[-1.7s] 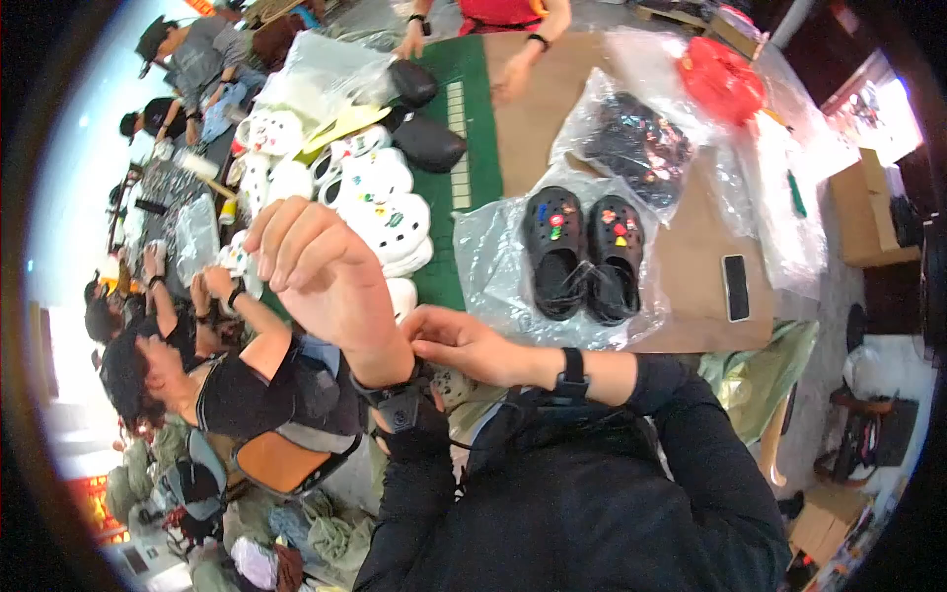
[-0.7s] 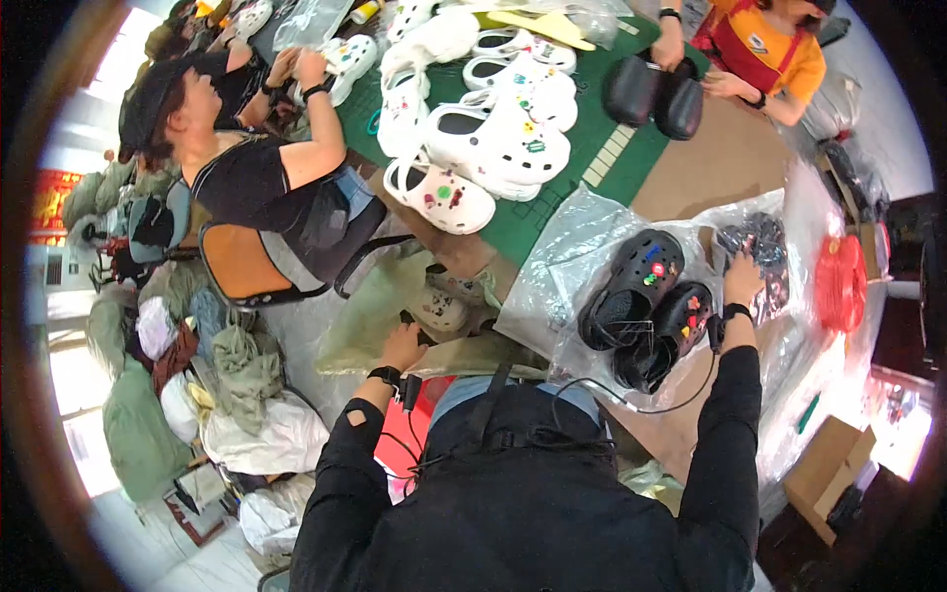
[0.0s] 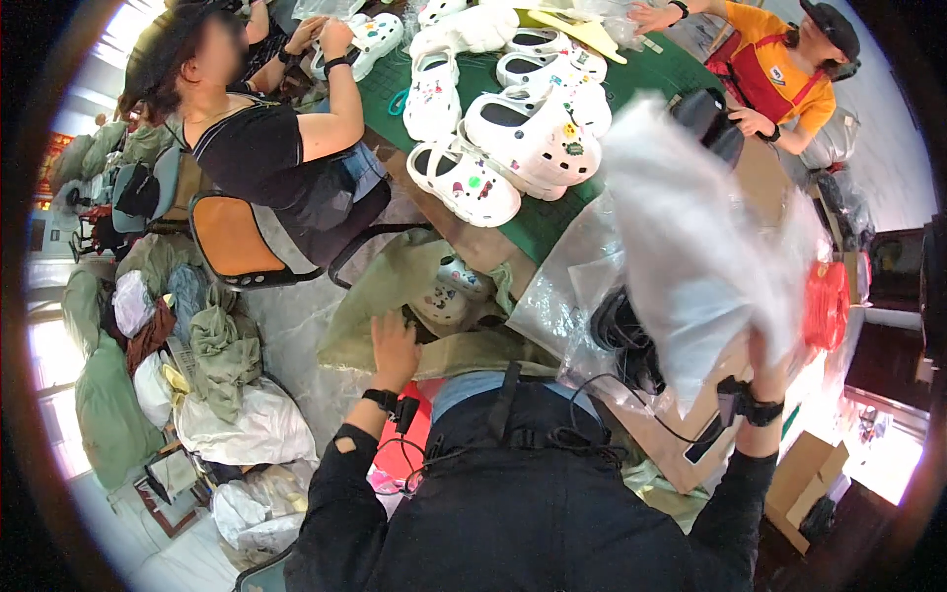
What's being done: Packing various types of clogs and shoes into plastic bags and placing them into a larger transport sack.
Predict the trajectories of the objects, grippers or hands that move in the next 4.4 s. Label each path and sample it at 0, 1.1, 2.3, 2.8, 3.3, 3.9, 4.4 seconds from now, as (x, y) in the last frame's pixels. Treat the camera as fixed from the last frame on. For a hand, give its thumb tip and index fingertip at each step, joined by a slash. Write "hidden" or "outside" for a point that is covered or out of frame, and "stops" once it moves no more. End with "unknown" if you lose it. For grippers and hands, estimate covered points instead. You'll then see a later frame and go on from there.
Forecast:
bagged pair of black clogs: (703, 244) (393, 294) (393, 294) (393, 294) hidden hidden hidden
green woven sack: (422, 311) (409, 305) (415, 336) (399, 353) (399, 357) (424, 317) (439, 290)
left hand: (420, 350)/(409, 324) (363, 344)/(367, 335) (349, 414)/(355, 412) (328, 435)/(333, 435) (320, 443)/(318, 443) (283, 347)/(287, 343) (417, 293)/(395, 252)
right hand: (766, 301)/(762, 286) (431, 366)/(419, 342) (425, 309)/(410, 286) (423, 311)/(449, 283) (448, 309)/(436, 308) (528, 272)/(517, 268) (529, 276)/(510, 270)

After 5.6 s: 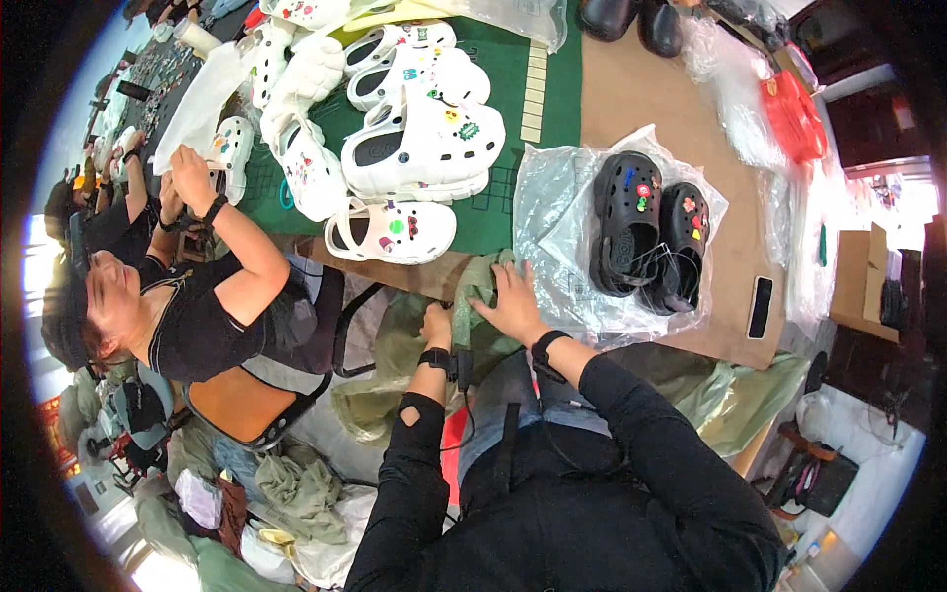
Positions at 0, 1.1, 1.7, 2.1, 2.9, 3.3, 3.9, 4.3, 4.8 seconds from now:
green woven sack: (422, 348) (423, 351) (428, 347) (424, 349) (426, 340) (423, 339) (420, 342) (427, 345) (443, 338)
left hand: (455, 305)/(445, 311) (528, 345)/(523, 325) (473, 318)/(463, 301) (451, 303)/(450, 301) (436, 283)/(445, 305) (434, 286)/(448, 299) (430, 289)/(451, 297) (442, 313)/(435, 315) (399, 338)/(393, 323)
right hand: (485, 290)/(496, 267) (482, 304)/(493, 267) (518, 296)/(503, 276) (505, 301)/(492, 283) (487, 295)/(479, 277) (493, 307)/(483, 286) (486, 309)/(477, 287) (467, 363)/(454, 345) (519, 373)/(521, 365)

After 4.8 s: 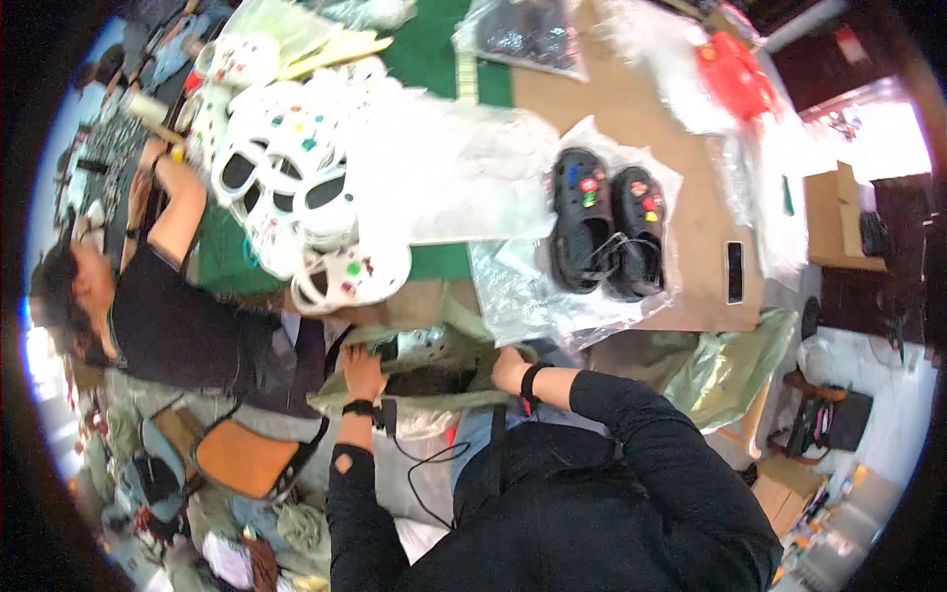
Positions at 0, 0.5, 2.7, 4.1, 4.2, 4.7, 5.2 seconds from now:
green woven sack: (426, 363) (569, 471) stops
pair of black clogs with charms: (608, 223) (607, 223) (646, 310) (620, 294) (624, 289) (628, 299) (641, 288)
frosted plastic shoe bag: (456, 166) (456, 166) (619, 186) (603, 173) (609, 178) (612, 196) (637, 192)
left hand: (384, 370)/(376, 357) (526, 304)/(528, 290) (583, 251)/(581, 235) (552, 262)/(592, 244) (559, 266)/(596, 248) (565, 292)/(595, 281) (619, 252)/(618, 247)
right hand: (506, 384)/(507, 375) (614, 265)/(645, 258) (664, 355)/(673, 350) (651, 309)/(653, 298) (650, 308)/(658, 304) (655, 318)/(657, 304) (668, 312)/(669, 290)

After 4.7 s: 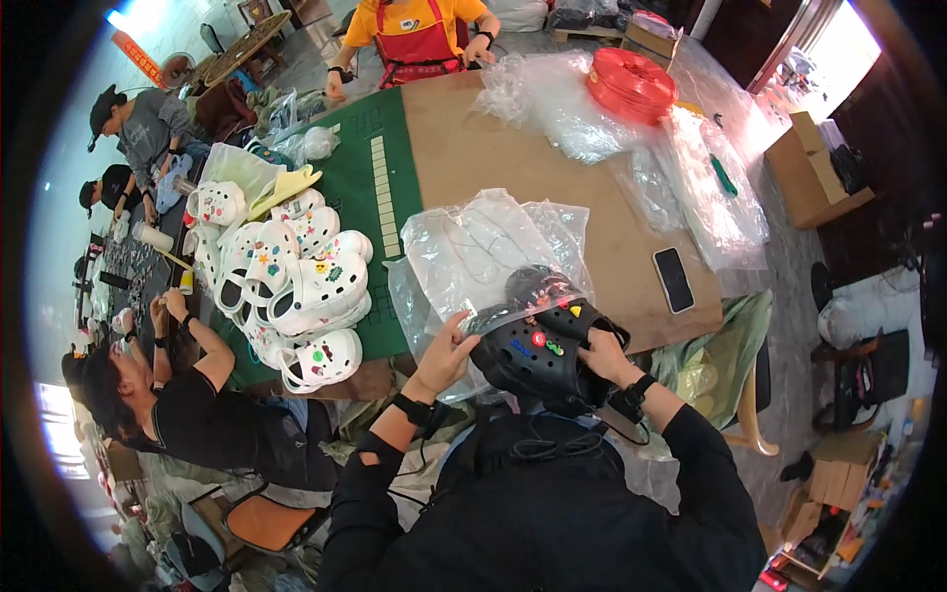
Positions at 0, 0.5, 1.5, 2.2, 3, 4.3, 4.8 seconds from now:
pair of black clogs with charms: (547, 340) (564, 327) (563, 324) (523, 313) (514, 314) (478, 270) (425, 209)
frosted plastic shoe bag: (481, 259) (494, 249) (500, 254) (495, 252) (482, 262) (465, 258) (435, 236)
left hand: (465, 348)/(482, 333) (492, 304)/(491, 300) (503, 357)/(514, 332) (499, 333)/(497, 328) (471, 353)/(466, 338) (404, 287)/(413, 300) (338, 268)/(345, 289)
right hand: (576, 351)/(577, 337) (597, 341)/(592, 320) (589, 336)/(595, 331) (531, 336)/(545, 338) (573, 274)/(573, 273) (544, 213)/(547, 219) (504, 138)/(510, 157)

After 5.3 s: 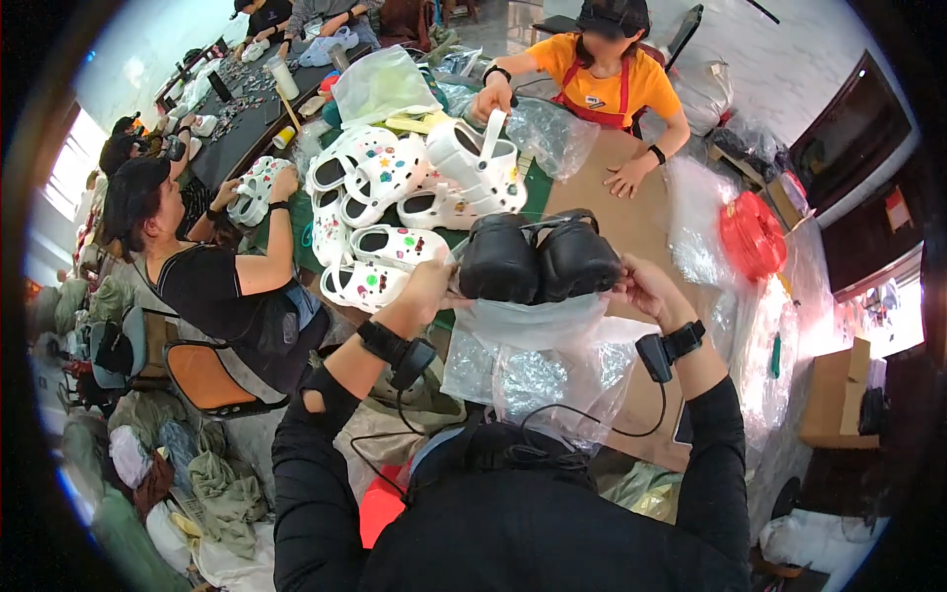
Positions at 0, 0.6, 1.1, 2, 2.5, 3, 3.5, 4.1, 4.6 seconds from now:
pair of black clogs with charms: (537, 259) (530, 262) (384, 394) (319, 393) (327, 363) (334, 372) (358, 343) (427, 296) (358, 359)
frosted plastic shoe bag: (536, 296) (532, 262) (392, 400) (320, 385) (326, 362) (334, 368) (361, 340) (427, 294) (362, 356)
pair of white clogs with green charms: (382, 266) (382, 266) (382, 266) (376, 272) (439, 197) (526, 157) (526, 175) stops
clear plastic bag with printed label: (565, 377) (565, 377) (565, 377) (565, 377) (565, 377) (565, 377) (565, 377) (565, 377) (568, 340)
left hand: (453, 264)/(464, 272) (441, 262)/(430, 262) (306, 394)/(287, 389) (264, 424)/(256, 425) (270, 404)/(265, 411) (273, 403)/(266, 412) (293, 363)/(281, 372) (351, 309)/(333, 310) (275, 349)/(266, 358)
right hand: (618, 262)/(626, 272) (631, 247)/(641, 263) (466, 291)/(455, 269) (384, 298)/(378, 287) (458, 232)/(465, 207) (515, 184)/(514, 172) (423, 382)/(390, 323) (484, 328)/(486, 304) (577, 302)/(586, 282)

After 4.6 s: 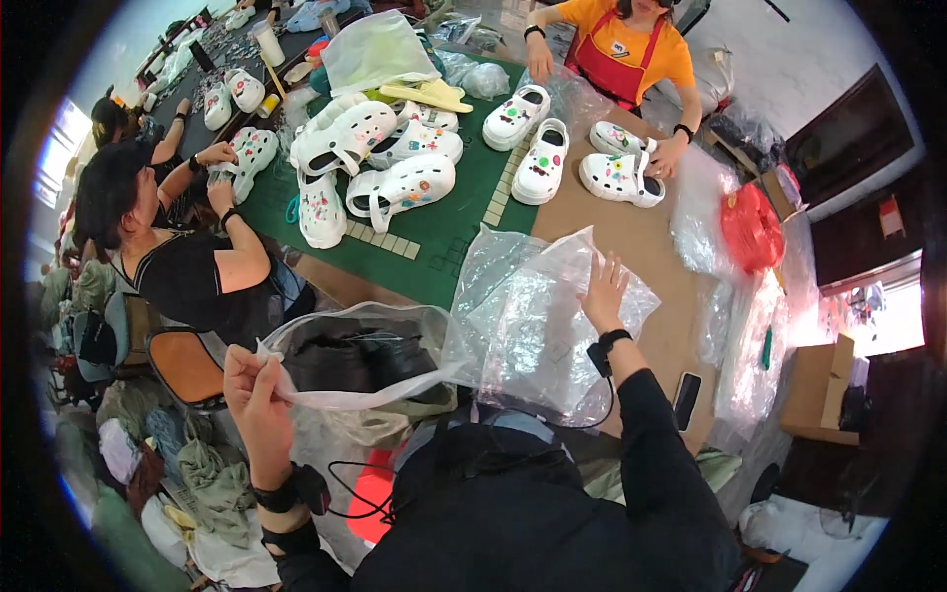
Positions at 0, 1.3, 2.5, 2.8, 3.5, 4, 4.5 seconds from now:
green woven sack: (385, 414) (385, 414) (374, 390) (390, 379) (382, 394) (376, 388) (390, 381)
pair of black clogs with charms: (358, 360) (349, 331) (370, 374) (346, 396) (390, 390) stops
frosted plastic shoe bag: (363, 357) (347, 325) (343, 380) (335, 397) (396, 387) stops
clear plastic bag with printed label: (570, 326) (552, 313) stops
left hand: (267, 356)/(257, 368) (302, 358)/(295, 368) (351, 413)/(344, 413) (323, 434)/(340, 436) (319, 439)/(333, 439) (304, 419)/(305, 421) (376, 229)/(365, 217)
right hand: (578, 286)/(589, 266) (562, 161)/(549, 155) (357, 424)/(365, 414) (321, 450)/(333, 441) (435, 432)/(433, 415) (414, 412)/(415, 403) (480, 369)/(479, 363)

